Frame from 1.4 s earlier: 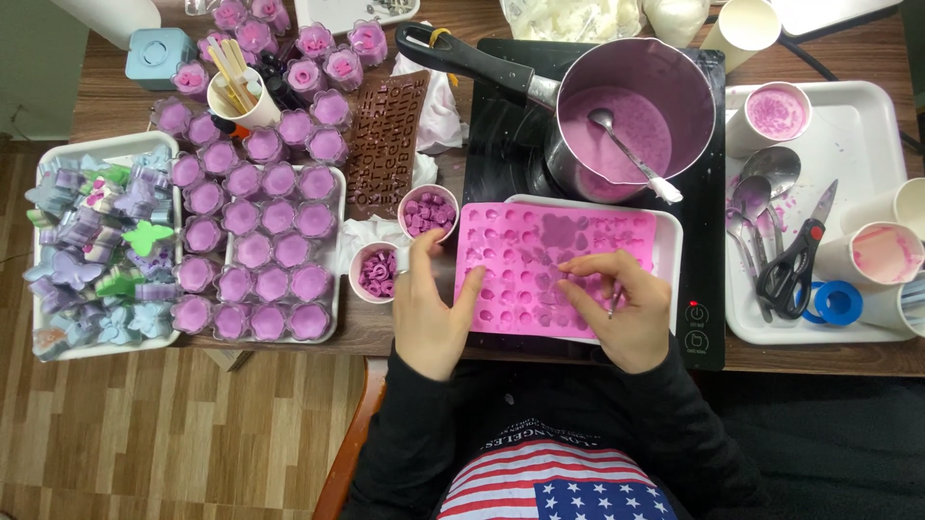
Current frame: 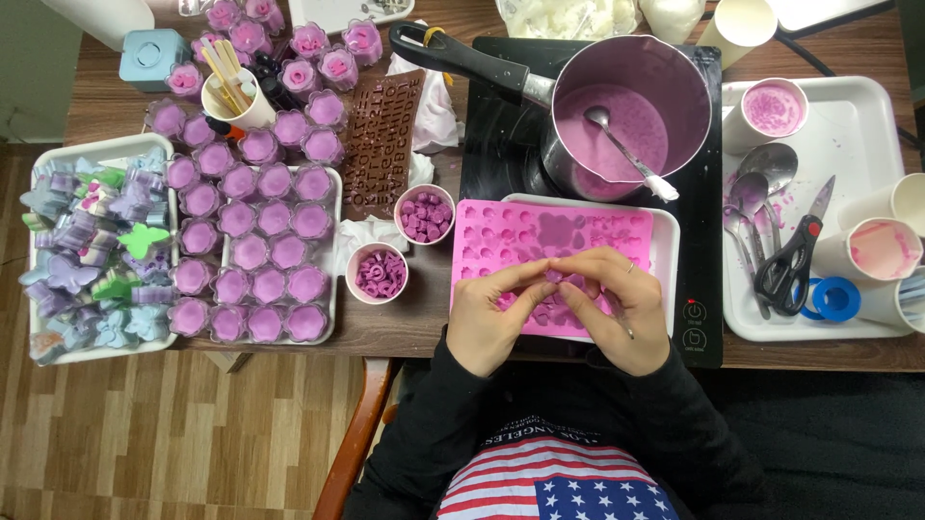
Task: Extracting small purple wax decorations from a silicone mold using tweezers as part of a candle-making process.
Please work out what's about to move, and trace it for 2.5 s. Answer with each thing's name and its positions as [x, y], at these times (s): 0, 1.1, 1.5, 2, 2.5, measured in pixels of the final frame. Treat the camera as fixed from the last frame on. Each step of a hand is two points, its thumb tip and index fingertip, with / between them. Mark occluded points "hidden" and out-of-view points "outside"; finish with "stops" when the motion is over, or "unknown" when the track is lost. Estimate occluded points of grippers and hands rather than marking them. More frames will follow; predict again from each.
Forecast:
metal tweezers: [620, 313] [616, 306] [611, 311] [608, 307] [645, 299]
left hand: [549, 288]/[548, 258] [554, 289]/[555, 267] [551, 296]/[546, 259] [468, 253]/[459, 239] [441, 216]/[426, 196]
right hand: [564, 292]/[556, 262] [566, 283]/[563, 262] [561, 298]/[558, 275] [552, 294]/[559, 269] [598, 276]/[605, 255]

